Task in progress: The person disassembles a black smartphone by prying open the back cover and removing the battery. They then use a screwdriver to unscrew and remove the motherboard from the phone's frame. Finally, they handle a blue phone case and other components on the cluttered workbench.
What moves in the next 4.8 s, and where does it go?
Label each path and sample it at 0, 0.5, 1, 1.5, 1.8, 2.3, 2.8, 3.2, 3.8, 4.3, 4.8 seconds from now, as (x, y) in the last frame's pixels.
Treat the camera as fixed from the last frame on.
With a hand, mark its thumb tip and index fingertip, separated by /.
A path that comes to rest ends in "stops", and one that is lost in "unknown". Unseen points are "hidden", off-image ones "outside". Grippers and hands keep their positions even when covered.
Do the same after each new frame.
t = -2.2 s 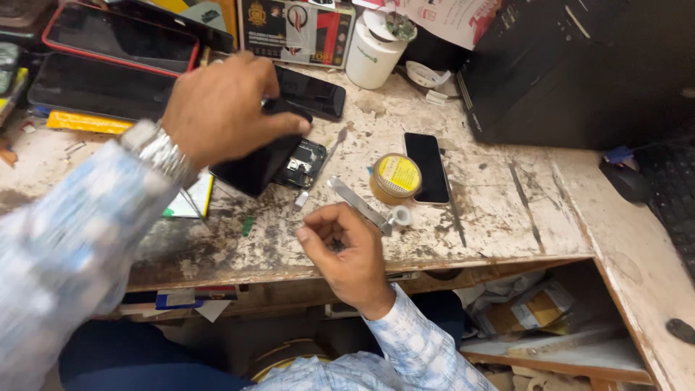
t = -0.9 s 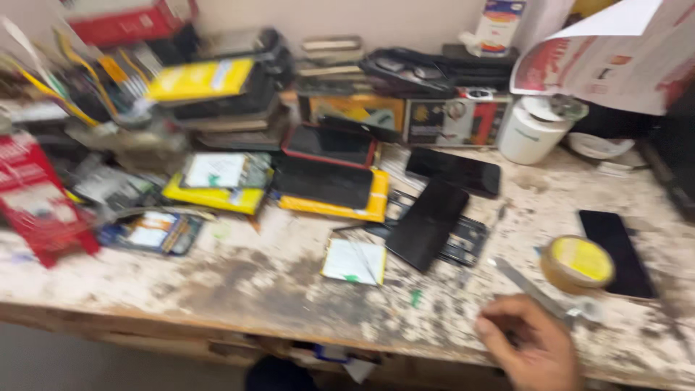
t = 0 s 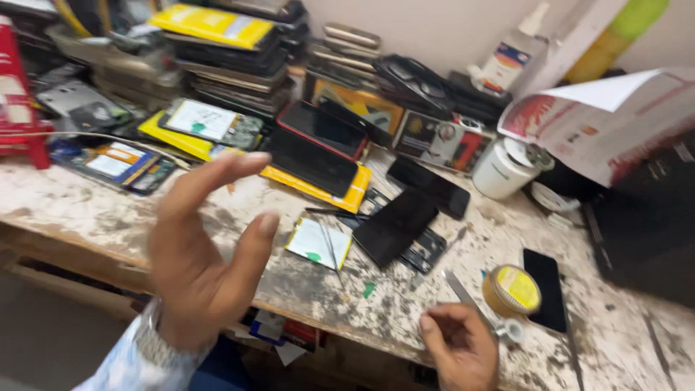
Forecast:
black smartphone: (311, 163) (314, 171) (346, 145) (387, 279) (408, 291) (426, 292) (458, 307) (431, 344) (451, 298) (471, 309) (465, 304)
flat metal pry tool: (467, 299) (467, 299) (467, 299) (465, 290) (477, 292) (499, 348) (562, 290) (554, 342) (549, 349) (545, 354) (522, 351)
left hand: (271, 218)/(232, 163) (294, 188)/(321, 160) (318, 153)/(325, 138) (379, 282)/(380, 257) (399, 291)/(406, 270) (421, 290)/(421, 261) (382, 265)/(446, 303) (418, 327)/(447, 328) (463, 358)/(437, 254) (449, 330)/(443, 311) (445, 291)/(439, 250)
right hand: (427, 325)/(434, 315) (421, 327)/(430, 318) (462, 320)/(469, 312) (469, 308)/(474, 289) (487, 304)/(488, 283) (460, 347)/(475, 327) (516, 294)/(518, 274) (493, 339)/(506, 320) (500, 327)/(493, 297) (501, 325)/(509, 303) (497, 346)/(515, 335)

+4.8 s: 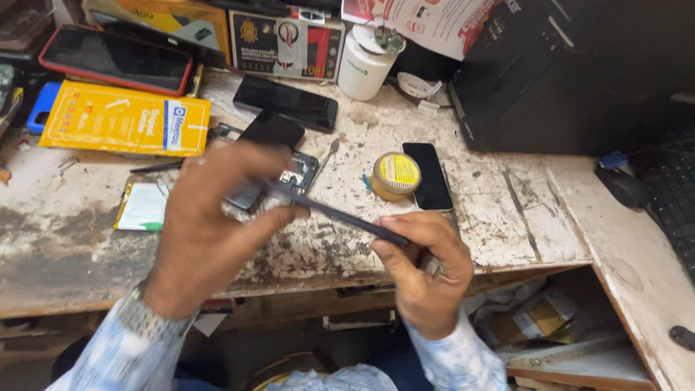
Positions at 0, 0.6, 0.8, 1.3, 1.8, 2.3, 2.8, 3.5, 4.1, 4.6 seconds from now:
black smartphone: (331, 213) (268, 187) (268, 187) (273, 188) (274, 187) (266, 188) (287, 193) (295, 183) (296, 179) (309, 185)
flat metal pry tool: (398, 239) (372, 246) (368, 249) (368, 254) (369, 256) (364, 257) hidden hidden hidden hidden
left hand: (299, 208)/(274, 162) (276, 188)/(266, 176) (283, 194)/(265, 174) (278, 192)/(271, 180) (283, 191)/(272, 178) (291, 196)/(267, 175) (303, 201)/(288, 180) (315, 193)/(280, 170) (311, 181)/(277, 158) (318, 186)/(282, 158)
right hand: (375, 243)/(388, 227) (356, 244)/(349, 233) (351, 245)/(350, 237) (343, 246)/(344, 238) (345, 245)/(345, 238) (342, 245)/(343, 245) (341, 251)/(344, 263) (336, 238)/(342, 238) (346, 222)/(355, 212) (340, 232)/(353, 217)

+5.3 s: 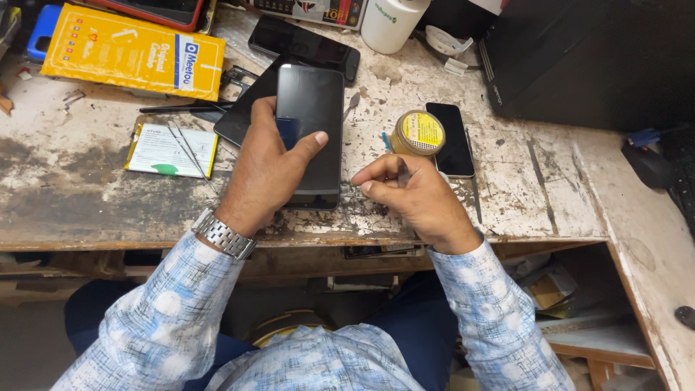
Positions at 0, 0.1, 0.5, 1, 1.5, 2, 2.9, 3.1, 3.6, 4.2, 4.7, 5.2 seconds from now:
black smartphone: (308, 136) (306, 136) (284, 142) (266, 149) (262, 149) (243, 174) (231, 174) (246, 158) (252, 169) (251, 172) (273, 178) (270, 177)
flat metal pry tool: hidden hidden hidden (367, 219) (404, 231) (394, 216) (386, 207) (386, 208) (387, 211) (377, 208) (378, 204) (365, 203)
left hand: (322, 134)/(284, 101) (318, 135)/(283, 103) (292, 146)/(283, 112) (284, 153)/(261, 102) (293, 160)/(253, 108) (288, 183)/(272, 168) (261, 179)/(253, 163) (261, 157)/(254, 128) (247, 155)/(238, 127) (241, 151)/(244, 126) (265, 151)/(243, 129) (270, 154)/(246, 144)
right hand: (365, 188)/(357, 180) (366, 187)/(359, 181) (356, 187)/(373, 168) (377, 224)/(371, 211) (369, 213)/(371, 203) (363, 197)/(368, 184) (350, 194)/(354, 180) (356, 199)/(363, 189) (348, 197)/(349, 185) (344, 191)/(347, 180) (342, 185)/(342, 173) (340, 181)/(342, 169)

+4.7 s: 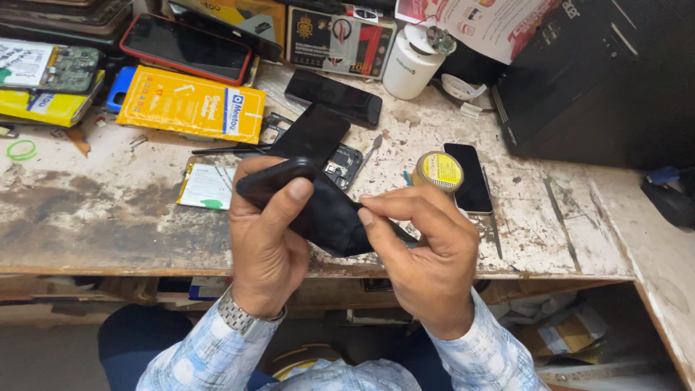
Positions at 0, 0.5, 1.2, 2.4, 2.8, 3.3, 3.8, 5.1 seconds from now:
black smartphone: (307, 207) (306, 207) (308, 204) (311, 211) (320, 203) (347, 186) (366, 173) (363, 198)
flat metal pry tool: (399, 230) (387, 230) (398, 230) (407, 224) (419, 213) hidden hidden (438, 190)
left hand: (302, 185)/(284, 167) (307, 188)/(287, 180) (304, 187)/(291, 169) (346, 218)/(333, 201) (356, 212)/(343, 198) (380, 210)/(363, 184) (369, 205)/(361, 181) (362, 225)/(360, 200)
right hand: (367, 214)/(368, 203) (365, 211)/(368, 200) (365, 214)/(369, 202) (373, 220)/(374, 210) (379, 207)/(380, 196) (400, 194)/(401, 178) (429, 182)/(430, 170) (398, 193)/(396, 177)

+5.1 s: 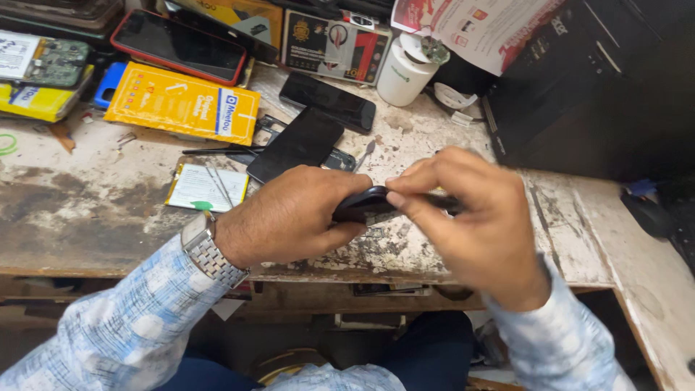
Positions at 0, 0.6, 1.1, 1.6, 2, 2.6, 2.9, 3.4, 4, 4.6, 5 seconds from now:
black smartphone: (363, 205) (370, 222) (358, 233) (350, 234) (297, 200) (289, 192) (286, 193) (286, 191) (287, 190) (299, 176) (314, 183)
flat metal pry tool: (438, 201) (462, 226) hidden hidden hidden hidden (397, 227) (399, 241) hidden hidden (389, 234)
left hand: (361, 232)/(359, 207) (336, 234)/(355, 217) (319, 240)/(329, 228) (318, 242)/(332, 222) (304, 199)/(275, 160) (276, 176)/(276, 149) (273, 172)/(269, 150) (266, 166)/(261, 139) (284, 174)/(275, 149) (303, 139)/(301, 118) (312, 142)/(319, 124)
right hand: (398, 201)/(397, 186) (427, 223)/(426, 210) (396, 236)/(393, 228) (381, 240)/(383, 233) (379, 229)/(378, 224) (372, 221)/(377, 216) (363, 216)/(365, 212) (362, 230)/(364, 219) (353, 216)/(359, 207) (347, 199)/(351, 197) (371, 183)/(373, 177)

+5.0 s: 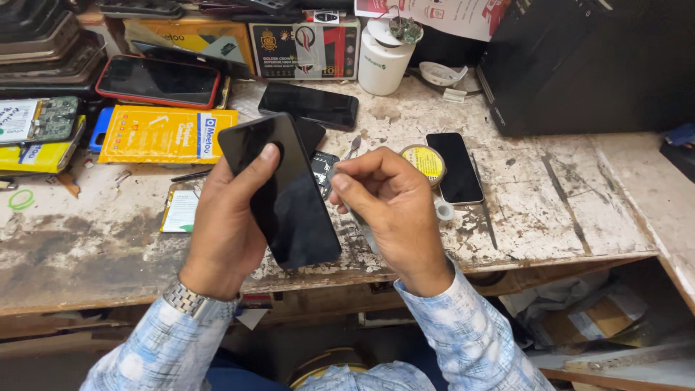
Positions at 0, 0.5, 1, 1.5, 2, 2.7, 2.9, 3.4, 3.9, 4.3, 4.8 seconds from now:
black smartphone: (282, 190) (292, 197) (293, 187) (288, 183) (287, 188) (283, 185) (278, 171) (285, 186) (288, 190) (288, 204) (275, 195)
flat metal pry tool: (364, 228) (355, 205) (333, 133) (348, 176) (354, 169) (336, 164) (348, 169) (346, 148) (378, 167) (367, 157) (353, 145)
left hand: (269, 150)/(279, 132) (285, 161)/(288, 139) (293, 164)/(287, 141) (280, 154)/(276, 127) (282, 161)/(277, 139) (281, 156)/(275, 130) (284, 146)/(281, 126) (298, 179)/(292, 159) (306, 187)/(298, 169) (309, 193)/(294, 183) (287, 183)/(278, 160)
right hand: (337, 180)/(339, 174) (334, 165)/(342, 160) (322, 144)/(331, 144) (331, 142)/(332, 133) (320, 147)/(323, 141) (312, 123)/(318, 123) (320, 141)/(325, 136) (350, 156)/(348, 142) (343, 161)/(344, 153) (340, 165)/(329, 154) (350, 155)/(346, 146)

